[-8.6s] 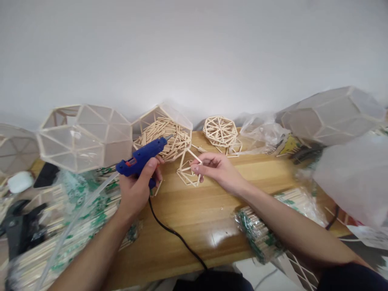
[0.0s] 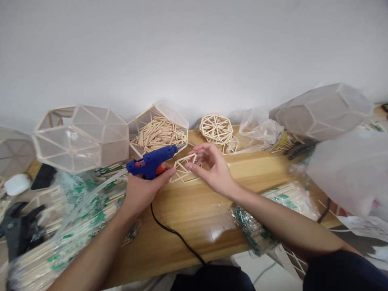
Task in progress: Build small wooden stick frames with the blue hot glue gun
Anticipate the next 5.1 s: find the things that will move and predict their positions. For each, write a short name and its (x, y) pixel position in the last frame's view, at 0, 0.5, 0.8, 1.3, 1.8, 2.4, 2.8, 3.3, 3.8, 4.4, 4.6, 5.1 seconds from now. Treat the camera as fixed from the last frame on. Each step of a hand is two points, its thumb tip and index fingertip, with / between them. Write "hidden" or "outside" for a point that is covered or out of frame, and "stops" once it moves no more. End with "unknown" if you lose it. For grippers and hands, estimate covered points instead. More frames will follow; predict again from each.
blue hot glue gun: (152, 162) (159, 167) (155, 166) (154, 168) (153, 170) (154, 170) (153, 170) (152, 169) (153, 170) stops
small diamond-shaped wooden stick frame: (186, 165) (187, 163) (189, 169) (195, 163) stops
left hand: (176, 171)/(166, 171) (180, 172)/(172, 174) (176, 170)/(168, 174) (159, 170)/(165, 178) (158, 171)/(160, 184) (158, 172)/(156, 187) (157, 171)/(156, 187) (158, 170)/(161, 183) (160, 174)/(162, 182) (157, 178)/(161, 187) (155, 177)/(161, 184) (154, 177)/(162, 182)
right hand: (186, 165)/(195, 153) (184, 169)/(185, 168) (188, 166)/(188, 167) (189, 161)/(192, 159) (195, 160)/(193, 160) stops

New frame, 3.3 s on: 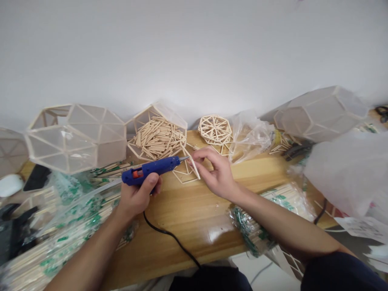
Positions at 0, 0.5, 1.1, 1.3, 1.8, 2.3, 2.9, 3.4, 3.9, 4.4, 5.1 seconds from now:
left hand: (156, 171)/(158, 184) (157, 175)/(160, 183) (154, 179)/(159, 188) (152, 178)/(159, 185) (152, 178)/(159, 183) (155, 176)/(159, 181) (156, 174)/(159, 181) (155, 173)/(160, 180) (158, 176)/(160, 183) (156, 170)/(159, 179) (160, 173)/(165, 176)
right hand: (193, 162)/(191, 162) (192, 162)/(191, 162) (192, 163)/(190, 163) (191, 163)/(190, 165) (192, 162)/(190, 163) (192, 162)/(189, 162) (192, 161)/(189, 161) (193, 161)/(188, 161) (193, 160)/(190, 161) (194, 160)/(189, 160) (186, 166)/(187, 162)

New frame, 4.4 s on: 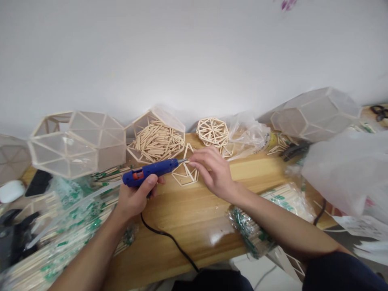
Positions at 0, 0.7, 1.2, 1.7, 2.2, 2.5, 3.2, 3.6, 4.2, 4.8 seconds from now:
blue hot glue gun: (150, 171) (152, 173) (158, 180) (166, 184) (165, 183) (165, 185) (155, 182) (157, 182) stops
left hand: (155, 173)/(159, 182) (159, 176)/(164, 179) (167, 181)/(167, 180) (170, 184)/(170, 179) (169, 185)/(168, 177) (169, 184)/(168, 177) (164, 183)/(163, 177) (165, 183)/(162, 183) stops
right hand: (192, 163)/(188, 163) (184, 168)/(186, 165) (185, 168)/(186, 167) (184, 168)/(183, 169) (184, 168)/(183, 168) (184, 167)/(184, 167) stops

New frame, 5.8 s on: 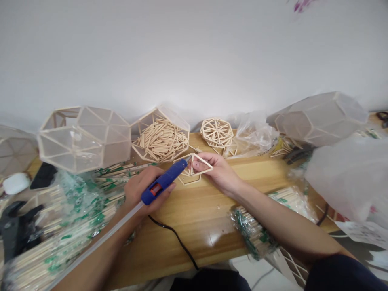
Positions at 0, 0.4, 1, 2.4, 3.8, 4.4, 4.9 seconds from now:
blue hot glue gun: (164, 181) (163, 181) (150, 160) (137, 158) (144, 165) (158, 167) (156, 167)
small diamond-shaped wooden stick frame: (198, 165) (196, 165) (190, 170) (180, 162) (187, 169) stops
left hand: (170, 182)/(168, 180) (170, 182)/(168, 180) (172, 168)/(163, 168) (162, 161)/(153, 163) (162, 165)/(159, 169) (167, 169)/(163, 173) (164, 169)/(159, 179)

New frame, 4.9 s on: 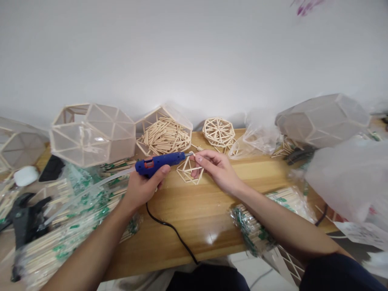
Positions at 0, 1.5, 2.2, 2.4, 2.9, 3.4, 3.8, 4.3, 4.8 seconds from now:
blue hot glue gun: (159, 163) (159, 163) (157, 165) (156, 161) (154, 156) (156, 158) (156, 159) stops
left hand: (167, 165)/(162, 175) (167, 166)/(159, 182) (166, 167)/(163, 170) (166, 162)/(162, 170) (169, 157)/(168, 160) (172, 160)/(169, 162) (175, 163)/(170, 167) (176, 169)/(169, 168) (178, 168)/(173, 170)
right hand: (195, 157)/(191, 159) (195, 159)/(191, 162) (194, 161)/(190, 164) (194, 161)/(190, 163) (196, 161)/(193, 156) (194, 170)/(193, 157) (199, 172)/(192, 159) (190, 175)/(195, 166) (189, 173)/(197, 167)

